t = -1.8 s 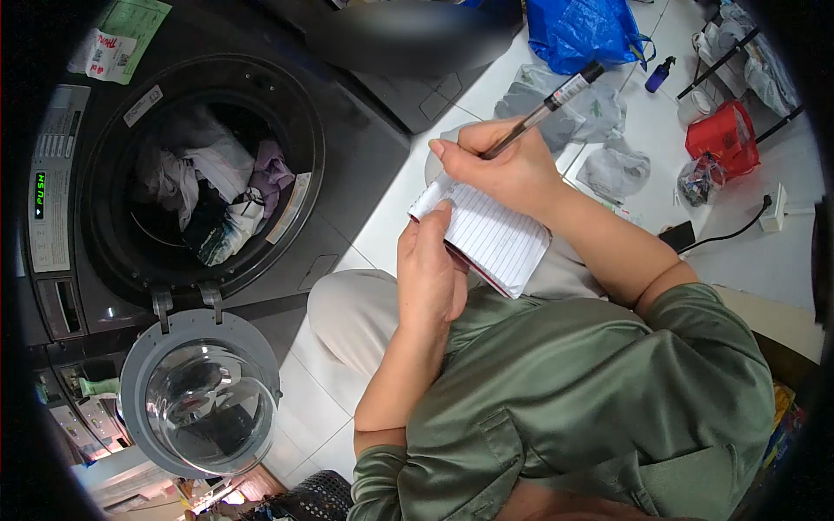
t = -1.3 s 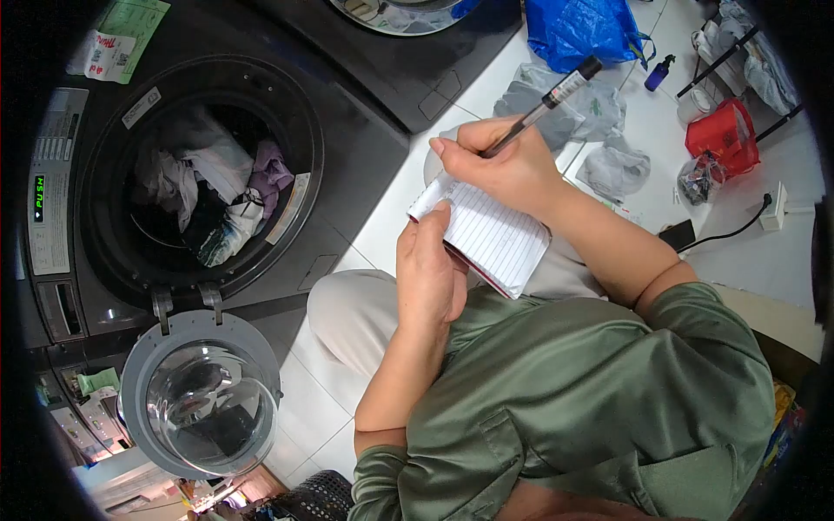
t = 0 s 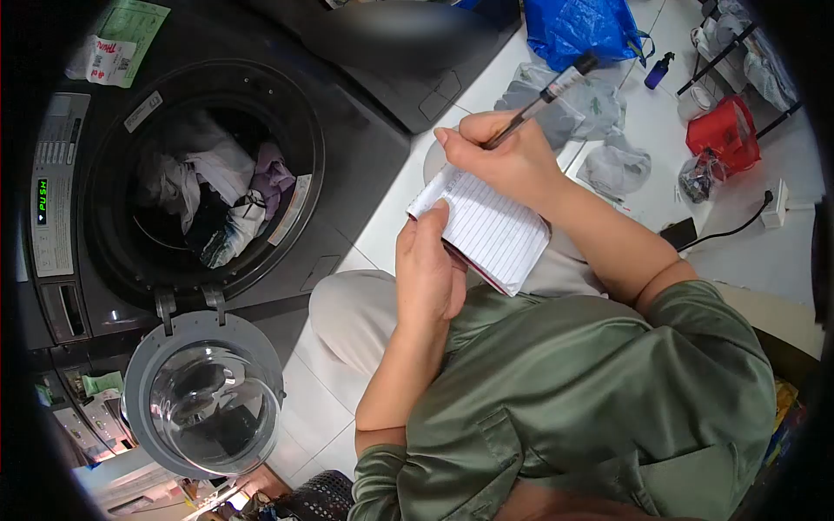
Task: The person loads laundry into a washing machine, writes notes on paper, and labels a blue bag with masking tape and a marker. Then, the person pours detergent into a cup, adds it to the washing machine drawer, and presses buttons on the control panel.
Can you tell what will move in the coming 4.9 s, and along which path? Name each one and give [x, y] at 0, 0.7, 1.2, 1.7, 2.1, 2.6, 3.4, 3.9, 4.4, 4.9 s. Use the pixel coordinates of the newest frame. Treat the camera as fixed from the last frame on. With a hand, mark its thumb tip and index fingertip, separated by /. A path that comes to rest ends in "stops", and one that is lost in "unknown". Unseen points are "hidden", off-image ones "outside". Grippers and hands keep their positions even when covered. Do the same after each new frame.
black pen: [540, 102] [622, 175] [657, 236] [670, 265] hidden hidden hidden hidden hidden hidden
small lined notepad: [486, 231] [576, 215] [640, 252] [664, 269] hidden hidden hidden hidden hidden hidden
small white mesh laundry bag: [615, 169] [615, 169] [615, 169] [615, 169] [569, 148] [545, 99] [257, 211] hidden hidden hidden
cactus-print mesh laundry bag with grey clothes: [563, 108] [563, 108] [563, 108] [563, 108] [563, 108] [560, 106] [312, 196] [203, 209] stops
dark green and white patterned garment: [227, 231] [227, 231] [227, 231] [227, 231] [227, 231] [227, 231] [227, 231] [227, 231] [247, 211] hidden
left hand: [438, 202]/[457, 188] [577, 219]/[555, 151] unknown
right hand: [441, 139]/[489, 164] [610, 207]/[599, 196] unknown

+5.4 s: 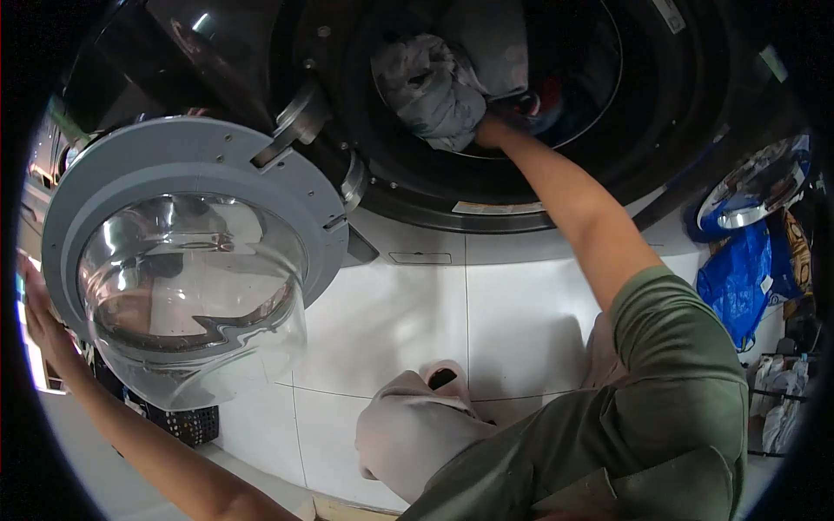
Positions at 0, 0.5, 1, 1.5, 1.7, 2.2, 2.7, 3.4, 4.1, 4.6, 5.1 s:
round washing machine door: [195, 267] [192, 279] [208, 363] [406, 490] [559, 340] [545, 99] [563, 117] [510, 96] stops
blue IKEA bag: [736, 280] [736, 280] [736, 280] [736, 280] [736, 280] [736, 280] [736, 280] [768, 302] [662, 344] [706, 371] [715, 402]
purple garment: [512, 119] [508, 129] [505, 151] [552, 162] [662, 194] hidden hidden hidden hidden hidden hidden
right hand: [475, 130]/[477, 119] [456, 139]/[451, 135] [503, 160]/[497, 152] [556, 186]/[545, 154] [692, 209]/[667, 142] [795, 251]/[797, 217] [754, 294]/[760, 304] [736, 300]/[746, 279] [680, 369]/[666, 341] [800, 354]/[796, 332] unknown

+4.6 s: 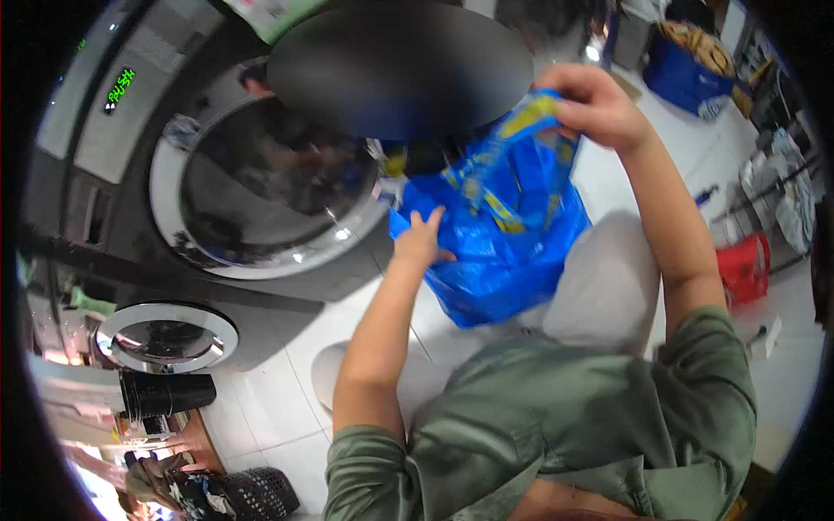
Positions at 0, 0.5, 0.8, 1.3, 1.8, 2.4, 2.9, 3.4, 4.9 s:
blue IKEA bag: [493, 234] [491, 247] [485, 248] [483, 239] [498, 232] [534, 188] [526, 180] [529, 176] [481, 242]
roll of masking tape: hidden hidden hidden hidden hidden hidden hidden [664, 342] [529, 149]
left hand: [449, 263]/[440, 209] [460, 250]/[449, 234] [423, 228]/[424, 239] [467, 214]/[467, 218] [456, 196]/[469, 199] [453, 199]/[456, 199] [437, 189]/[445, 190] [444, 197]/[450, 201] [528, 193]/[522, 155]
right hand: [557, 114]/[534, 106] [562, 104]/[521, 72] [471, 46]/[451, 39] [497, 48]/[490, 46] [498, 44]/[498, 30] [640, 315]/[639, 310] [662, 356]/[669, 368] [661, 346]/[683, 361] [548, 168]/[538, 168]

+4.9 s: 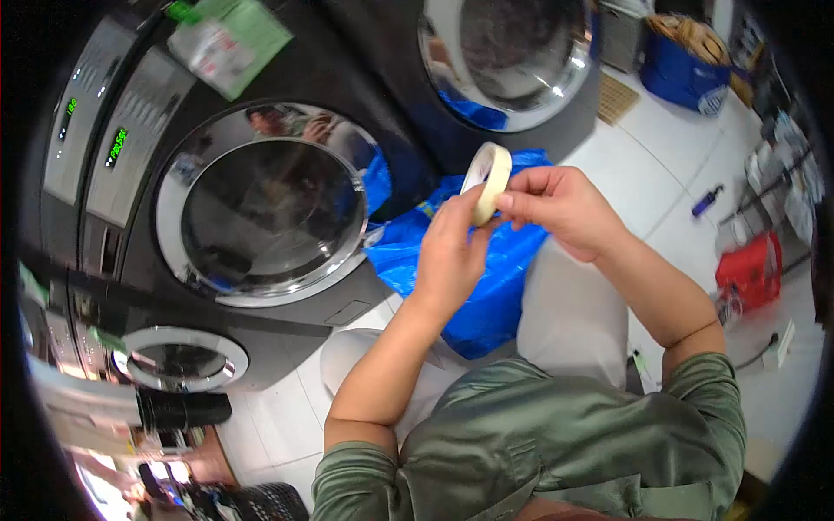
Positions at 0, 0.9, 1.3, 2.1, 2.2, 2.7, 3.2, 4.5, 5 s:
roll of masking tape: [486, 182] [341, 236] [356, 244] [368, 247] [376, 253] hidden hidden [323, 376] [323, 376]
strip of masking tape: hidden hidden [368, 204] [380, 212] [388, 210] [398, 232] [362, 244] [475, 182] [489, 155]
left hand: [492, 227]/[481, 189] [377, 263]/[356, 242] [380, 259]/[341, 231] [386, 243]/[379, 230] [393, 250]/[391, 241] [369, 258]/[374, 268] [373, 273]/[368, 271] [460, 236]/[442, 233] [475, 243]/[469, 254]
right hand: [502, 203]/[495, 202] [353, 207]/[351, 204] [376, 180]/[377, 181] [377, 179]/[377, 175] [387, 165]/[391, 161] [409, 191]/[425, 183] [387, 277]/[386, 266] [472, 162]/[456, 139] [491, 132]/[478, 111]

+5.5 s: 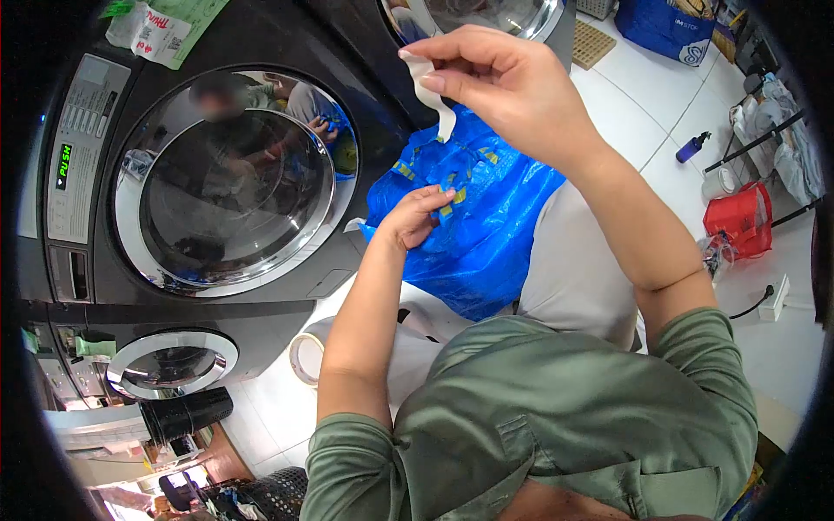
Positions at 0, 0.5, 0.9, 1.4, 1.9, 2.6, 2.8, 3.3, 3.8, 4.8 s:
blue IKEA bag: [472, 221] [468, 223] [463, 228] [457, 230] [450, 236] [458, 239] [454, 240] [456, 240] [446, 235] [434, 194]
strip of masking tape: [430, 96] [413, 123] [402, 148] [415, 138] [422, 140] [363, 200] [357, 195] [368, 184] [378, 170] hidden
left hand: [451, 190]/[456, 190] [401, 195]/[413, 188] [393, 192]/[396, 184] [336, 191]/[337, 160] [309, 185]/[329, 183] [371, 187]/[375, 178] [358, 189]/[369, 180] [354, 189]/[361, 185] [373, 192]/[359, 185] [517, 285]/[529, 255]
right hand: [432, 78]/[412, 58] [414, 101]/[397, 77] [401, 130]/[388, 107] [415, 120]/[400, 98] [422, 120]/[409, 96] [367, 191]/[349, 160] [363, 186]/[351, 159] [373, 180]/[363, 152] [399, 128]/[410, 103] [513, 197]/[481, 165]

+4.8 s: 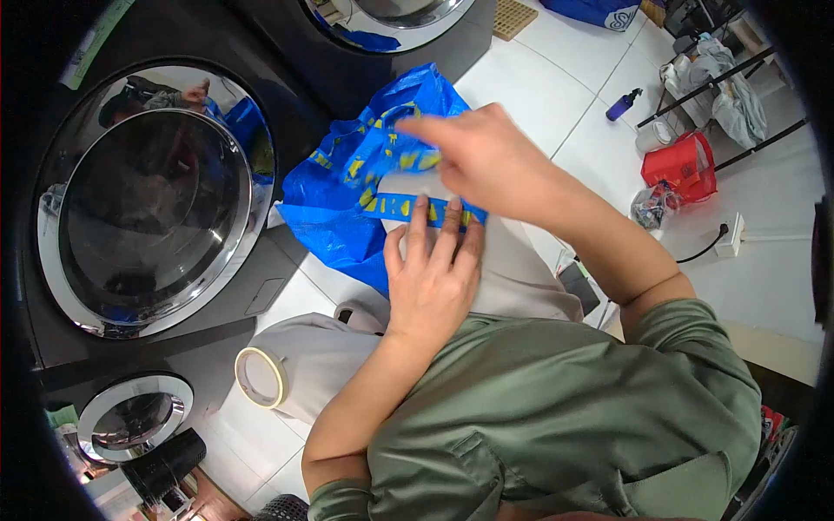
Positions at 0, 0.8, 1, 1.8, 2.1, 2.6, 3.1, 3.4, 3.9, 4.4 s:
strip of masking tape: hidden [455, 179] [460, 195] [451, 202] [450, 203] [453, 202] [450, 201] [449, 223] [452, 210] [452, 209]
left hand: [467, 258]/[476, 222] [465, 273]/[491, 230] [468, 274]/[496, 231] [468, 275]/[495, 237] [473, 277]/[491, 240] [468, 281]/[500, 243] [430, 262]/[463, 216] [431, 239]/[434, 220] [439, 236]/[436, 224] [441, 228]/[434, 216]
right hand: [449, 160]/[410, 129] [467, 171]/[469, 175] [473, 191]/[470, 177] [478, 212]/[458, 200] [487, 222]/[455, 209] [490, 203]/[463, 181] [490, 204]/[480, 187] [474, 259]/[468, 242] [466, 245]/[469, 225] [465, 225]/[468, 220]

